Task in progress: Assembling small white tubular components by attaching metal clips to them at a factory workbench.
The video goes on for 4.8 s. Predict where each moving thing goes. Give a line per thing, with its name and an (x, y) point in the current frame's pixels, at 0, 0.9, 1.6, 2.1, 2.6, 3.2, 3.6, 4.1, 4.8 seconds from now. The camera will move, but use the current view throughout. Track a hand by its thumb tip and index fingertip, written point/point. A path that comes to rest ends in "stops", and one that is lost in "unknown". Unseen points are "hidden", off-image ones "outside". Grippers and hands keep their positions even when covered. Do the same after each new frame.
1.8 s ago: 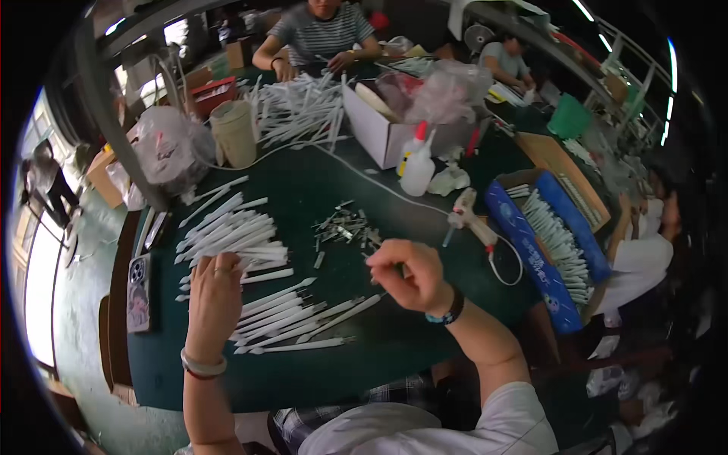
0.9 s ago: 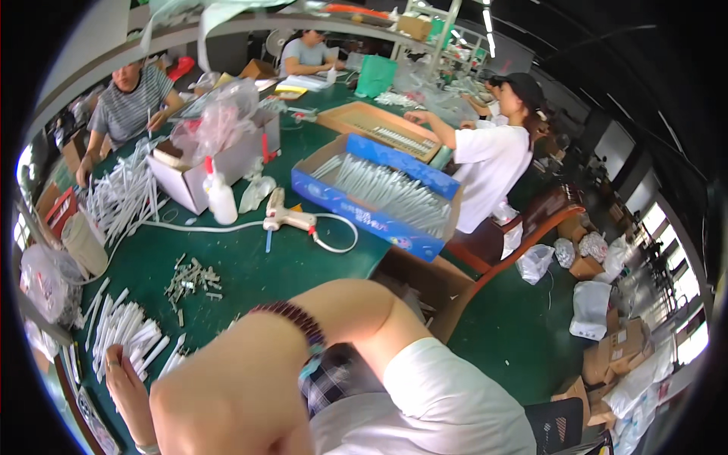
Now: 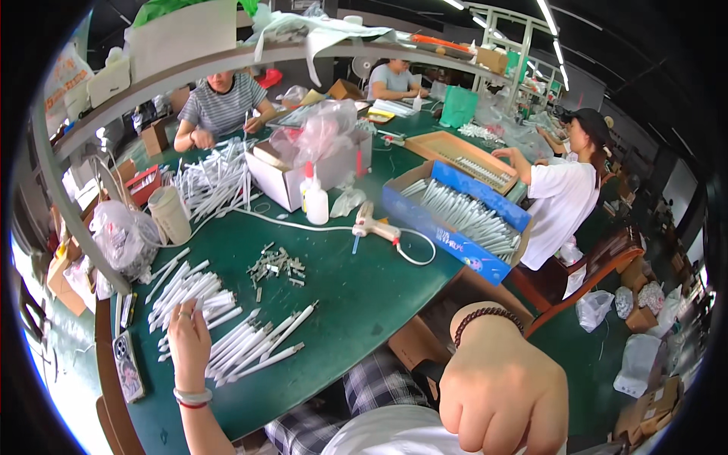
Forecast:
white plastic candle tube: hidden (188, 315) (208, 330) (214, 330) (220, 329) (223, 333) (225, 334) (221, 333) (206, 342)
small metal clip: hidden hidden (258, 303) (257, 320) (259, 309) (260, 308) (260, 307) (257, 311) (232, 320)
left hand: (194, 312)/(195, 303) (198, 315)/(199, 307) (237, 323)/(251, 315) (263, 333)/(261, 334) (257, 334)/(258, 326) (260, 335)/(262, 329) (264, 337)/(261, 328) (263, 337)/(257, 329) (228, 336)/(231, 307)
right hand: outside (407, 454)/outside (262, 305)/(263, 296) (259, 327)/(253, 309) (260, 314)/(254, 299) (261, 314)/(256, 301) (260, 315)/(257, 299) (264, 319)/(248, 298) (262, 307)/(251, 282)

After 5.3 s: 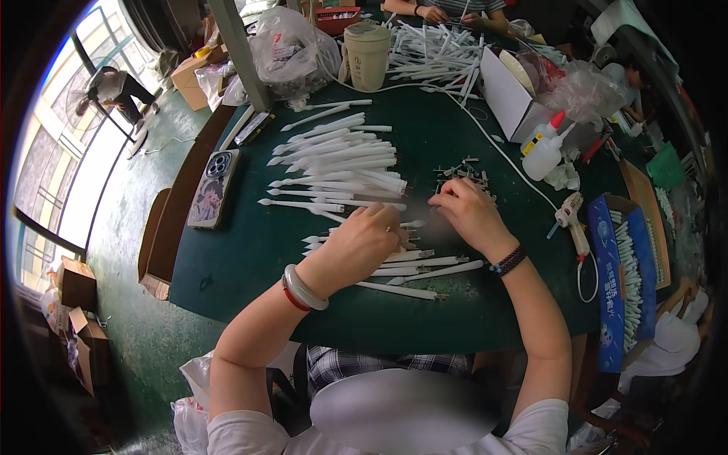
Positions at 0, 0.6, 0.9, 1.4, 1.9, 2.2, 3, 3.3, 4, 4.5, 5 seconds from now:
white plastic candle tube: (301, 205) (301, 205) (327, 195) (392, 246) (394, 250) (395, 250) (404, 253) (405, 253) (384, 268) (367, 231) hidden
small metal clip: hidden (456, 205) (456, 209) (457, 225) (451, 226) (452, 222) (454, 223) (452, 226) (409, 215) hidden hidden
left hand: (400, 249)/(402, 240) (333, 211)/(338, 204) (360, 188)/(371, 180) (416, 247)/(433, 229) (414, 247)/(417, 223) (418, 250)/(426, 224) (420, 254)/(434, 227) (423, 256)/(434, 232) (391, 237)/(418, 199) (403, 245)/(408, 232) (363, 210)/(365, 200)
right hand: (445, 211)/(441, 204) (454, 219)/(456, 203) (453, 217)/(452, 200) (460, 234)/(458, 208) (451, 235)/(450, 214) (451, 233)/(453, 209) (453, 230)/(458, 216) (450, 235)/(457, 219) (444, 233)/(446, 200) (463, 203)/(462, 195) (454, 201)/(453, 198)

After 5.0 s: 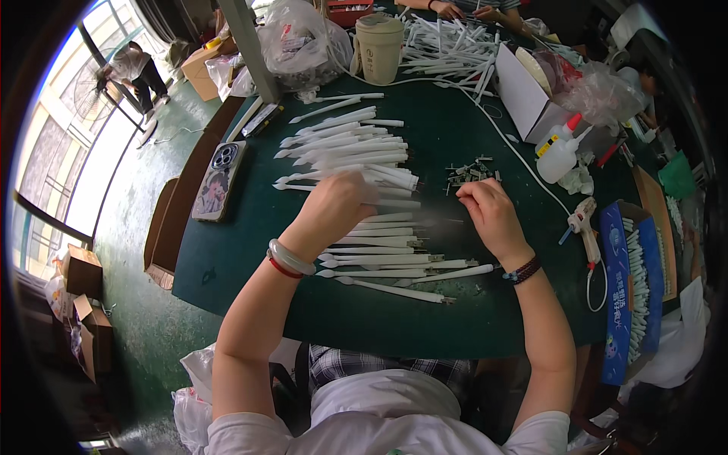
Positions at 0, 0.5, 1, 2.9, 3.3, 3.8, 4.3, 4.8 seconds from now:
white plastic candle tube: (375, 202) (379, 196) (397, 237) (392, 266) (384, 262) (367, 214) (365, 210) hidden
white plastic candle tube: (305, 189) (305, 189) (305, 189) (305, 189) (305, 189) (305, 189) (305, 189) (367, 186)
small metal clip: (462, 197) (456, 224) (479, 220) (435, 217) (421, 210) (417, 209) hidden hidden
left hand: (370, 207)/(372, 196) (394, 196)/(393, 193) (414, 226)/(431, 217) (409, 230)/(439, 193) (400, 221)/(431, 195) (405, 245)/(404, 233) (351, 197)/(356, 188) (384, 197)/(387, 187)
right hand: (464, 201)/(464, 197) (459, 228)/(456, 220) (470, 226)/(477, 210) (461, 233)/(466, 194) (478, 208)/(476, 188) (472, 199)/(470, 192) (475, 213)/(469, 198) (468, 209)/(468, 199)

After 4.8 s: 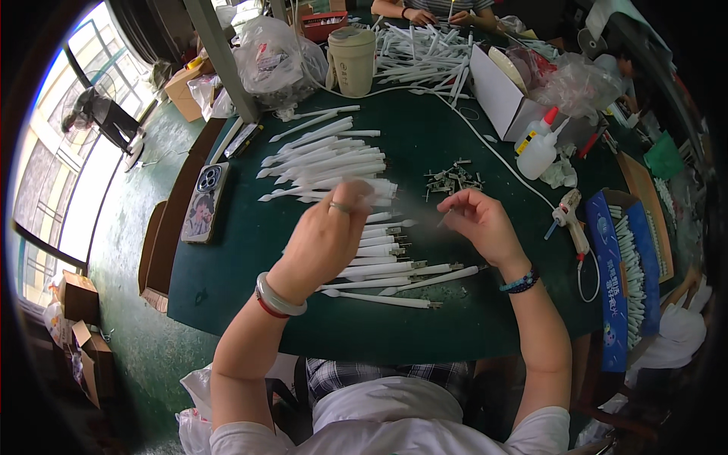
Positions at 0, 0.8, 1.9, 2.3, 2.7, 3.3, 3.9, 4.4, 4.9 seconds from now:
white plastic candle tube: (339, 201) (361, 254) (387, 272) (388, 269) (379, 272) (358, 281) (391, 275) (397, 298) (392, 306)
small metal clip: (445, 217) (423, 250) (440, 230) (438, 234) (412, 224) (376, 212) (412, 247) stops
left hand: (362, 209)/(364, 199) (405, 246)/(405, 244) (406, 256)/(415, 243) (410, 259)/(418, 243) (388, 253)/(404, 204) (361, 235)/(382, 195) (402, 263)/(425, 235) (405, 262)/(427, 224) (402, 261)/(425, 230)
right hand: (448, 214)/(447, 204) (444, 249)/(418, 219) (438, 239)/(435, 224) (435, 240)/(436, 225) (432, 256)/(449, 195) (439, 235)/(446, 191) (418, 256)/(418, 248) (424, 256)/(423, 250) (424, 254)/(424, 250)

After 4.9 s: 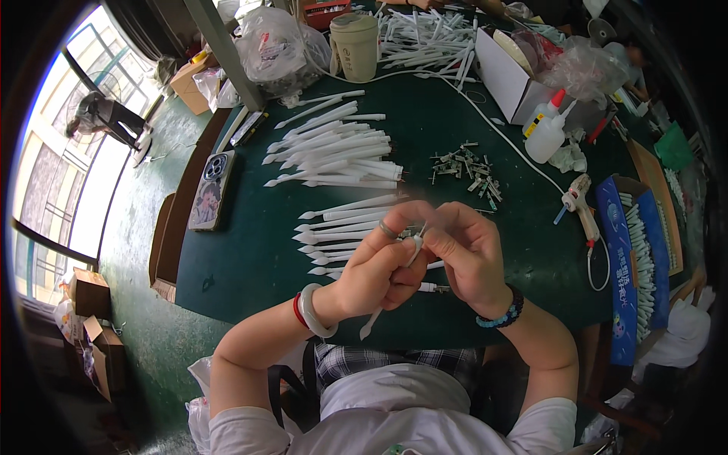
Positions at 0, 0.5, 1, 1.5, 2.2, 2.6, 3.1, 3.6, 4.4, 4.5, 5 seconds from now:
white plastic candle tube: (392, 284) (343, 207) (351, 207) stops
white plastic candle tube: hidden hidden hidden (381, 242) (396, 253) (404, 260) (398, 262) (386, 270) (392, 273) (392, 274) (391, 267)
small metal clip: hidden (474, 190) (479, 213) (465, 199) (449, 220) (447, 216) (435, 211) (417, 216) (422, 229) stops
left hand: (407, 243)/(430, 212) (380, 212)/(380, 202) (328, 167)/(329, 162) (405, 224)/(421, 219) (410, 233)/(429, 233) (415, 238)/(435, 241) (407, 230)/(428, 219) (393, 226)/(420, 187) (404, 234)/(434, 201) (406, 235)/(435, 202) (412, 242)/(433, 206)
right hand: (429, 235)/(428, 231) (481, 199)/(481, 190) (484, 218)/(485, 210) (458, 210)/(464, 192) (447, 230)/(447, 206) (448, 223)/(449, 202) (439, 236)/(444, 193) (446, 226)/(443, 186) (427, 236)/(425, 228) (428, 237)/(427, 231) (426, 237)/(428, 234)

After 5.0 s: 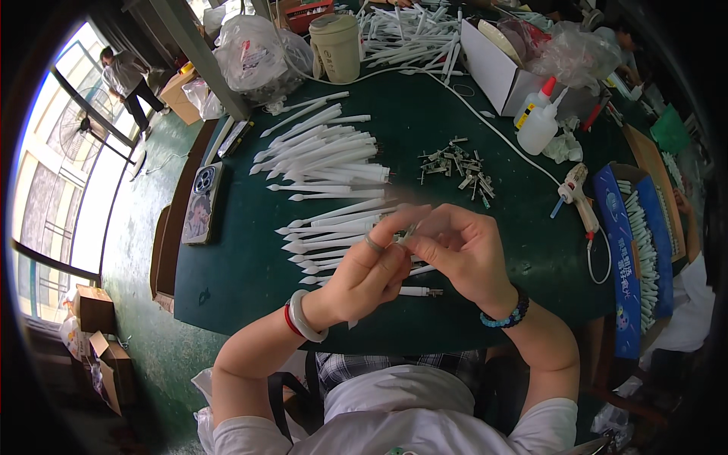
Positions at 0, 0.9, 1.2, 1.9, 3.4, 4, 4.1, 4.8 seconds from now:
white plastic candle tube: (379, 275) (378, 271) (380, 283) (378, 293) (333, 220) hidden hidden hidden
white plastic candle tube: (337, 195) (337, 195) (337, 195) (337, 195) hidden (332, 207) (337, 219) (332, 210)
left hand: (399, 248)/(420, 208) (399, 253)/(416, 206) (396, 249)/(416, 206) (389, 238)/(414, 221) (364, 207)/(362, 200) (363, 197)/(371, 190) (365, 206)/(379, 197) (367, 196)/(366, 189)
right hand: (413, 243)/(415, 238) (411, 243)/(410, 235) (412, 242)/(411, 234) (415, 240)/(412, 228) (442, 203)/(442, 192) (437, 207)/(435, 196) (436, 213)/(439, 197) (440, 203)/(437, 180)

